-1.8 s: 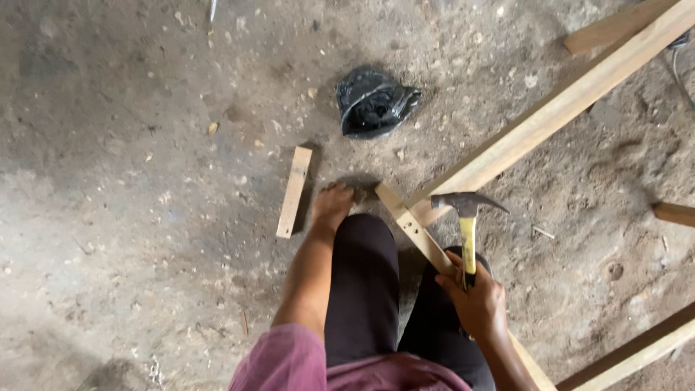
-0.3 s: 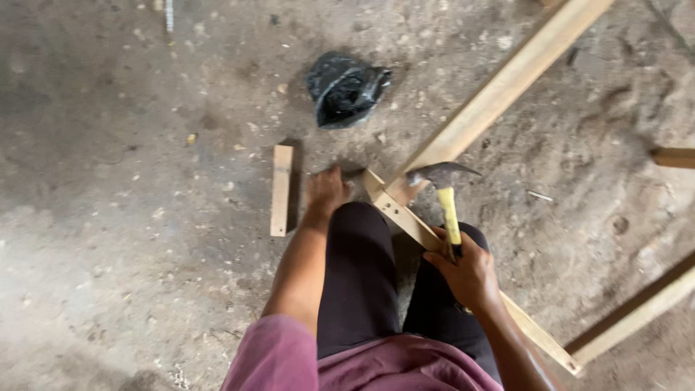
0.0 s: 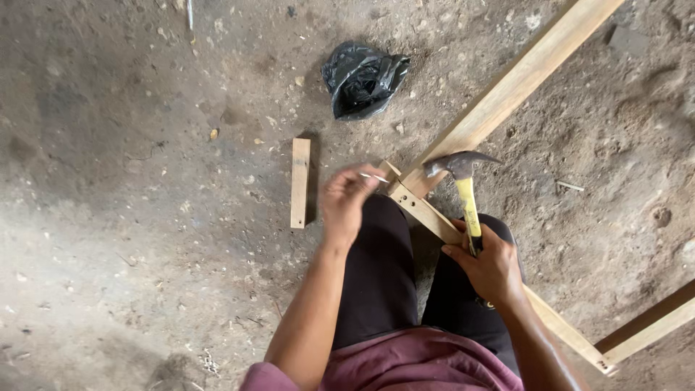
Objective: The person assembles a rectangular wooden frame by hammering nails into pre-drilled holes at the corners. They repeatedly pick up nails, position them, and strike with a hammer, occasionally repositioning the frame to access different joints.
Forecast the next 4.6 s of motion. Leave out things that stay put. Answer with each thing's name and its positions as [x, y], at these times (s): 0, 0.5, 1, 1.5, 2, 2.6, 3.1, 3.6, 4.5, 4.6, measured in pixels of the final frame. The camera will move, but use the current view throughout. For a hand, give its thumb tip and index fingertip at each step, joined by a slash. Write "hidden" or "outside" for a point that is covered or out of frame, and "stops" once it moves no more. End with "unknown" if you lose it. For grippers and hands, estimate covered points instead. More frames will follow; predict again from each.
claw hammer with yellow handle: [467, 195] [455, 191] [451, 188] [453, 186] [451, 188] [450, 189] [463, 249] [478, 245] [466, 234] [516, 260]
rectangular wooden frame with legs: [483, 117] [468, 116] [470, 104] [467, 106] [471, 105] [471, 106] [467, 113] [475, 111] stops
metal nail: [374, 177] [379, 179] [384, 182] [390, 185] hidden hidden hidden hidden hidden hidden
left hand: [374, 180]/[372, 170] [401, 193]/[401, 188] [401, 192]/[405, 186] [389, 185]/[395, 175] [394, 187]/[401, 184] [391, 186]/[397, 184] [398, 186]/[401, 185] [402, 184]/[407, 185] stops
right hand: [445, 249]/[458, 225] [438, 241]/[454, 218] [436, 237]/[455, 229] [436, 237]/[454, 224] [436, 237]/[454, 228] [435, 239]/[455, 229] [463, 271]/[478, 262] [471, 268]/[485, 268] [471, 274]/[486, 279] [480, 277]/[494, 273]

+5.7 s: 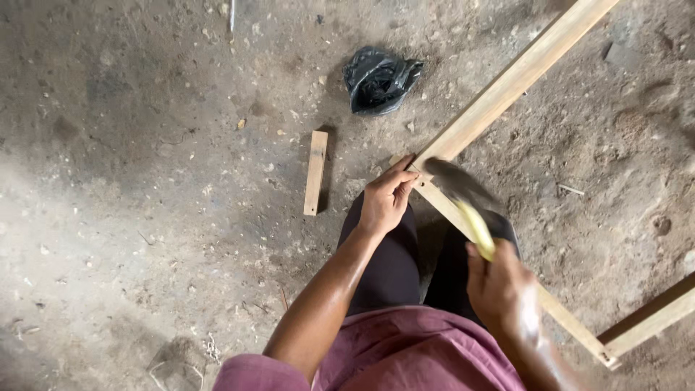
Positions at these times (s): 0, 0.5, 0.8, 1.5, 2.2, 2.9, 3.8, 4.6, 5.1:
claw hammer with yellow handle: [474, 220] [544, 211] [504, 198] [492, 206] [605, 160] [597, 152] [566, 172] [514, 201] [511, 197]
rectangular wooden frame with legs: [483, 112] [486, 110] [487, 109] [489, 128] [563, 76] [559, 68] [534, 91] [511, 119] [506, 125]
metal nail: hidden hidden [359, 164] [350, 160] [340, 156] stops
left hand: [413, 179]/[412, 177] [413, 181]/[414, 175] [368, 168]/[370, 171] [369, 155]/[375, 150] [485, 147]/[475, 123] [476, 129]/[466, 119] [468, 182]/[469, 138] [424, 197]/[435, 173] [450, 191]/[434, 166]
right hand: [471, 246]/[489, 254] [517, 254]/[523, 260] [491, 231]/[498, 248] [464, 262]/[481, 238] [576, 239]/[597, 221] [561, 229]/[587, 217] [538, 240]/[559, 229] [496, 259]/[514, 238] [495, 250]/[515, 236]

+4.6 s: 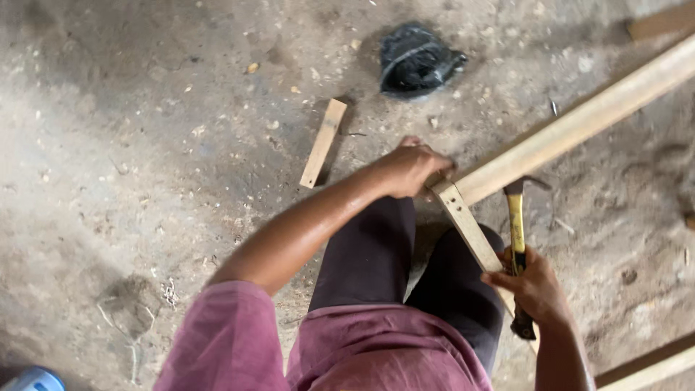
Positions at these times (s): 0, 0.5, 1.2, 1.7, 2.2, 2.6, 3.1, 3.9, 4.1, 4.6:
claw hammer with yellow handle: [516, 226] [513, 222] [522, 213] [619, 184] [572, 202] [484, 213] [449, 224] [417, 274] [433, 267] [480, 247]
rectangular wooden frame with legs: [543, 147] [532, 150] [537, 139] [650, 70] [597, 102] [546, 124] [543, 116] [489, 59] [505, 62] [543, 91]
metal nail: [554, 109] [554, 109] hidden hidden hidden hidden hidden hidden hidden [561, 184]
left hand: [432, 201]/[449, 180] [457, 200]/[449, 171] [434, 187]/[424, 173] [483, 165]/[535, 157] [450, 194]/[463, 191] [336, 174]/[327, 173] [461, 51]/[457, 53] [499, 129]/[503, 126] [518, 123]/[523, 118] [538, 197]/[542, 184]
right hand: [482, 277]/[504, 260] [482, 268]/[505, 259] [494, 255]/[514, 251] [570, 233]/[596, 228] [529, 257]/[543, 249] [454, 262]/[473, 246] [421, 274]/[443, 260] [395, 293]/[413, 285] [402, 290]/[422, 282] [445, 281]/[459, 274]

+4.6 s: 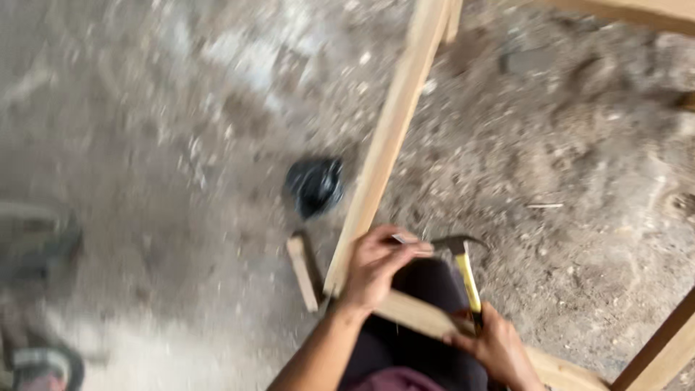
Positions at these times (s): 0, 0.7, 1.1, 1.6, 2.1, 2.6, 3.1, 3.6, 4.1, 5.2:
claw hammer with yellow handle: [467, 277] [467, 249] [469, 249] [443, 292] [397, 298] [390, 301] [397, 282] [397, 277] [406, 275] [509, 293]
rectangular wooden frame with legs: [386, 147] [373, 179] [372, 180] [370, 186] [367, 196] [370, 191] [359, 208] [364, 201] [368, 199] [370, 184]
metal nail: [400, 239] [337, 263] hidden hidden hidden hidden hidden hidden hidden hidden
left hand: [405, 251]/[403, 237] [342, 263]/[338, 258] [356, 255]/[356, 252] [357, 262]/[354, 257] [357, 264]/[356, 258] [364, 261]/[361, 251] [358, 269]/[340, 247] [380, 272]/[342, 239] [373, 250]/[346, 237] [335, 189]/[340, 186]
right hand: [446, 333]/[466, 313] [453, 297]/[472, 284] [452, 296]/[472, 283] [444, 325]/[457, 327] [406, 326]/[419, 322] [400, 327]/[410, 319] [410, 311]/[427, 312] [410, 307]/[427, 310] [415, 302]/[429, 304] [507, 324]/[510, 327]

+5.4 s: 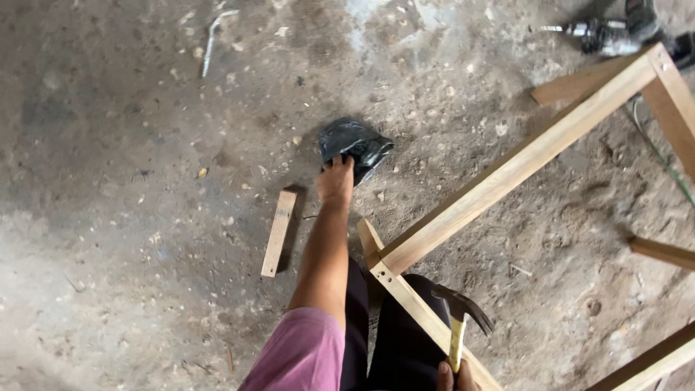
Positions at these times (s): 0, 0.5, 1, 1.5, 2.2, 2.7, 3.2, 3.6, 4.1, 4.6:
claw hammer with yellow handle: [457, 335] [444, 335] [435, 319] [430, 303] [427, 296] [417, 319] [421, 320] [406, 299] [392, 291] [421, 295]
rectangular wooden frame with legs: [483, 193] [483, 193] [483, 193] [463, 207] [458, 197] [454, 194] [451, 199] [441, 196] [472, 187] [470, 188]
metal nail: hidden hidden [316, 206] [372, 255] [377, 248] hidden hidden hidden hidden hidden
left hand: [347, 166]/[349, 159] [348, 168]/[343, 163] [315, 202]/[316, 201] [378, 263]/[376, 262] [377, 248]/[379, 243] [376, 250]/[380, 243] [379, 254]/[381, 251] [373, 247]/[378, 242] [373, 251]/[381, 245] [380, 252]/[384, 248]
right hand: [445, 357]/[449, 355] [435, 362]/[439, 358] [426, 349]/[431, 350] [423, 334]/[429, 339] [420, 328]/[426, 329] [417, 346]/[428, 343] [409, 340]/[420, 340] [406, 333]/[418, 337] [399, 331]/[401, 328] [411, 333]/[427, 325]

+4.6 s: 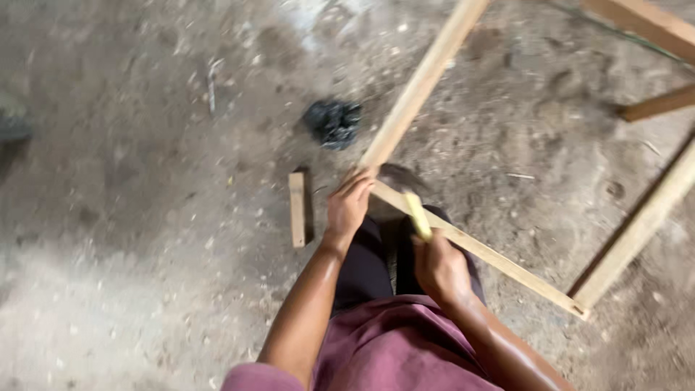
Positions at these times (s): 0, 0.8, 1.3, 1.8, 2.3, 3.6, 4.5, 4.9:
claw hammer with yellow handle: [416, 213] [418, 223] [420, 216] [424, 188] [427, 171] [480, 107] [429, 126] [431, 137]
rectangular wooden frame with legs: [410, 103] [408, 114] [407, 109] [406, 107] [421, 102] [455, 38] [431, 36] [432, 47]
left hand: [368, 187]/[370, 182] [368, 185]/[367, 184] [371, 184]/[367, 181] [355, 180]/[355, 176] [339, 187]/[338, 186] [404, 136]/[383, 120] [392, 134]/[361, 126] [384, 133]/[354, 125]
right hand: [417, 246]/[431, 237] [413, 241]/[422, 245] [416, 241]/[425, 238] [412, 221]/[431, 221] [416, 218]/[424, 196] [471, 171]/[484, 158] [416, 185]/[424, 163] [416, 194]/[426, 169]

